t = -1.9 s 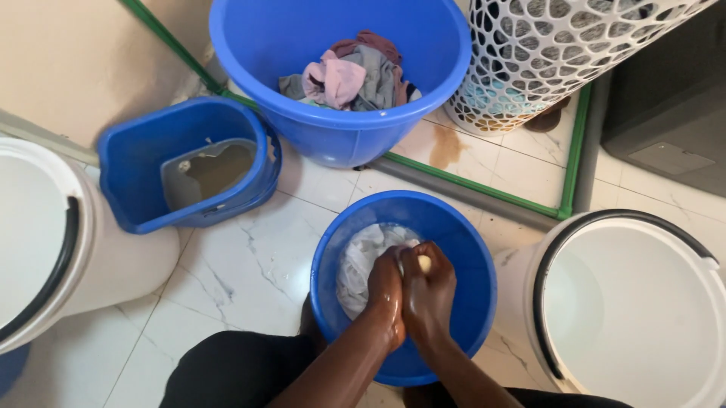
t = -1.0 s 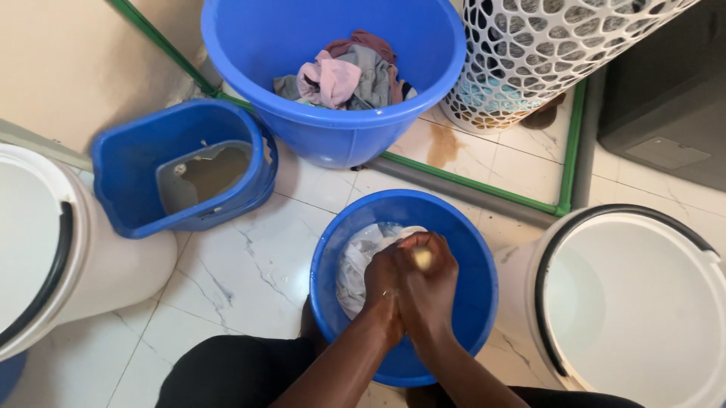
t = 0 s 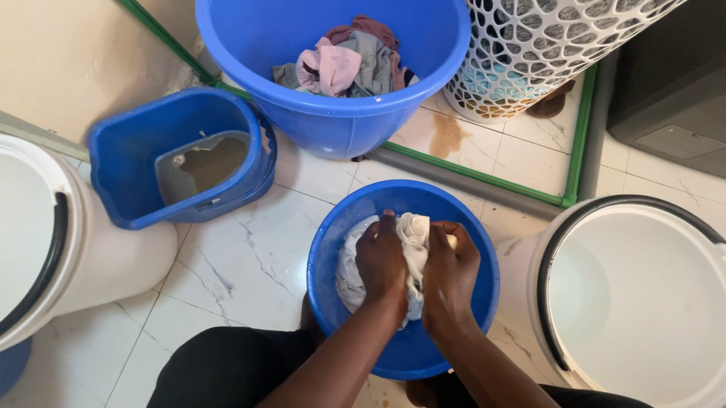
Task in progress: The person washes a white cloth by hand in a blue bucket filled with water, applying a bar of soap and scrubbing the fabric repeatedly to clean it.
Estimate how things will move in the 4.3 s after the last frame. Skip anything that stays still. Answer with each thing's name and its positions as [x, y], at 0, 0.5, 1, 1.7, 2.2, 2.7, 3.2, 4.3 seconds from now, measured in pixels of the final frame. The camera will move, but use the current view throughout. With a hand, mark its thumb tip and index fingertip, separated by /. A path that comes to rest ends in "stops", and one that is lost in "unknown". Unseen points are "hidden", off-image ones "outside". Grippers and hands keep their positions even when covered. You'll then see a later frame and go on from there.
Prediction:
white cloth: [412, 252] [429, 272] [406, 232] [418, 236] [388, 237] [415, 248] [411, 245] [414, 278]
pale yellow soap bar: [450, 241] [444, 239] [437, 236] [425, 249] [416, 258] [458, 233] [437, 264] hidden
left hand: [420, 221]/[425, 227] [406, 235]/[416, 239] [397, 234]/[412, 242] [401, 229]/[411, 233] [412, 244]/[397, 234] [388, 205]/[401, 223] [392, 234]/[401, 236] [413, 233]/[404, 243]
right hand: [433, 228]/[424, 231] [435, 218]/[439, 232] [424, 236]/[416, 224] [414, 223]/[417, 237] [398, 241]/[401, 242] [442, 211]/[450, 200] [426, 235]/[430, 227] [433, 270]/[429, 275]

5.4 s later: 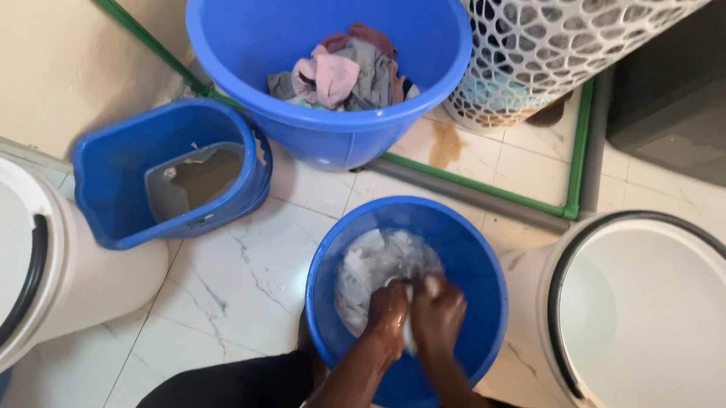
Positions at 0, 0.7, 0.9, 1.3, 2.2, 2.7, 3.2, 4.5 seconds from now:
white cloth: [408, 317] [409, 305] [406, 296] [410, 303] [393, 330] [410, 321] [431, 310] [406, 317]
left hand: [411, 321]/[411, 290] [419, 306]/[418, 296] [406, 294]/[407, 293] [411, 283]/[409, 286] [401, 246]/[391, 248] [414, 247]/[407, 252] [427, 255]/[426, 279] [403, 266]/[419, 283]
right hand: [419, 275]/[416, 287] [413, 282]/[414, 306] [412, 276]/[404, 311] [419, 248]/[419, 277] [402, 362]/[392, 329] [405, 286]/[403, 271] [426, 300]/[417, 280] [408, 258]/[395, 261]

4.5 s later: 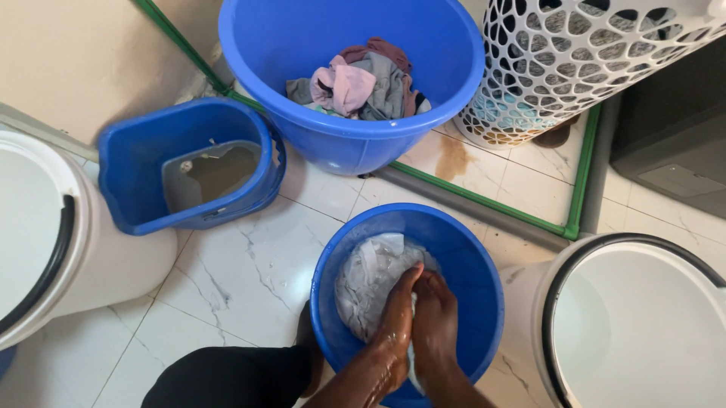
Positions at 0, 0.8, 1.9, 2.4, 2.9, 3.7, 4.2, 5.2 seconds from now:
white cloth: [413, 334] [429, 299] [405, 258] [420, 266] [417, 275] [427, 282] [414, 259] [385, 263]
pale yellow soap bar: hidden [450, 271] [456, 290] [473, 275] [473, 277] [459, 277] [452, 279] [409, 279]
left hand: [411, 282]/[426, 301] [421, 287]/[432, 253] [382, 238]/[393, 221] [411, 234]/[414, 241] [439, 239]/[434, 243] [448, 241]/[449, 240] [427, 217]/[415, 245] [396, 270]/[407, 279]
right hand: [420, 275]/[406, 277] [450, 250]/[451, 244] [429, 265]/[426, 265] [455, 241]/[457, 237] [451, 260]/[446, 241] [441, 244]/[433, 239] [448, 264]/[447, 243] [393, 264]/[396, 267]

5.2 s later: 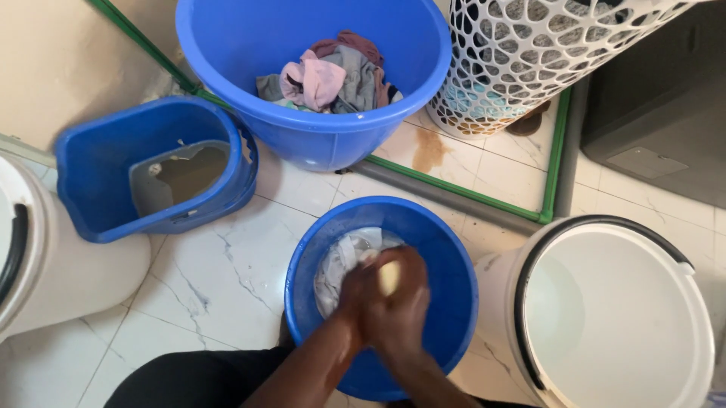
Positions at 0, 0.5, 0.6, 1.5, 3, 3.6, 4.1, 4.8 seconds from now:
white cloth: [368, 261] [379, 290] [389, 299] [373, 305] hidden hidden hidden hidden
pale yellow soap bar: [389, 277] [402, 280] [410, 274] hidden hidden [399, 246] [414, 238] [396, 248]
left hand: [381, 268]/[392, 275] [365, 281]/[375, 290] [371, 282]/[364, 290] [338, 346]/[327, 337] [398, 232]/[404, 241] [388, 223]/[392, 232] [399, 233]/[401, 226] [386, 224]/[396, 214]
right hand: [372, 262]/[376, 265] [392, 274]/[389, 274] [390, 277]/[404, 273] [386, 308]/[387, 312] [367, 260]/[372, 229] [368, 255]/[376, 218] [382, 249]/[392, 224] [395, 231]/[387, 212]

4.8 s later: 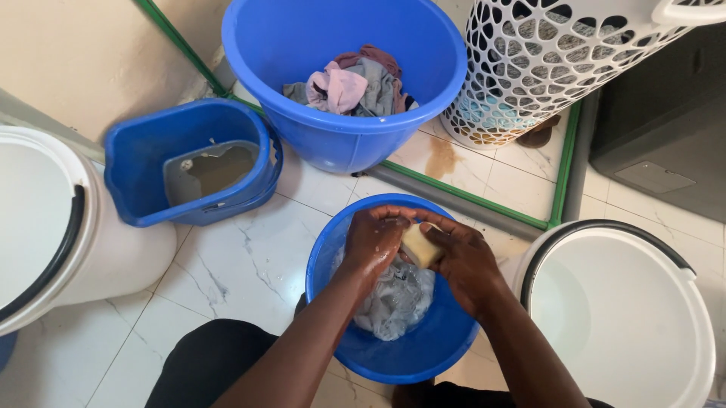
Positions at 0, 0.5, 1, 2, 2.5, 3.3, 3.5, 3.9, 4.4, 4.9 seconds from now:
white cloth: hidden hidden hidden [401, 298] [422, 300] [397, 304] [417, 304] [392, 306] [410, 293] [430, 273]
pale yellow soap bar: [421, 244] [436, 240] [426, 254] hidden hidden [409, 251] [410, 254] [411, 259] [444, 236] hidden
left hand: [410, 224]/[418, 215] [416, 227]/[424, 218] [420, 209]/[416, 228] [412, 246]/[398, 259] [392, 248]/[408, 254] [393, 247]/[404, 251] [407, 269]/[425, 260] [403, 215]/[412, 237] [429, 233]/[427, 242] [436, 257]/[436, 241]
right hand: [422, 228]/[412, 212] [422, 227]/[425, 219] [399, 252]/[415, 243] [394, 297]/[394, 280] [395, 276]/[394, 269] [401, 262]/[399, 253] [407, 240]/[405, 230] [393, 251]/[393, 234] [430, 219]/[430, 232] [428, 233]/[424, 239]

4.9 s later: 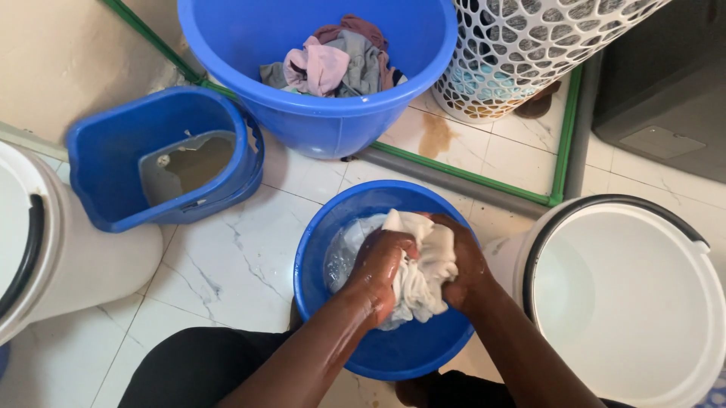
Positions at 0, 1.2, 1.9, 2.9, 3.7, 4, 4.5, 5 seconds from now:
white cloth: [422, 267] [402, 297] [399, 283] [380, 289] [402, 243] [401, 254] [410, 256] [367, 298]
pale yellow soap bar: hidden hidden hidden hidden [437, 259] [430, 263] [418, 272] [404, 281]
left hand: [425, 254]/[427, 233] [404, 227]/[410, 257] [399, 247]/[415, 257] [385, 224]/[405, 267] [405, 267]/[403, 260] [403, 252]/[407, 253] [422, 238]/[436, 254] [406, 254]/[408, 237]
right hand: [419, 224]/[415, 230] [383, 254]/[391, 220] [410, 256]/[403, 249] [399, 296]/[400, 297] [421, 233]/[434, 234] [420, 227]/[423, 225] [417, 229]/[409, 225] [383, 268]/[386, 263]

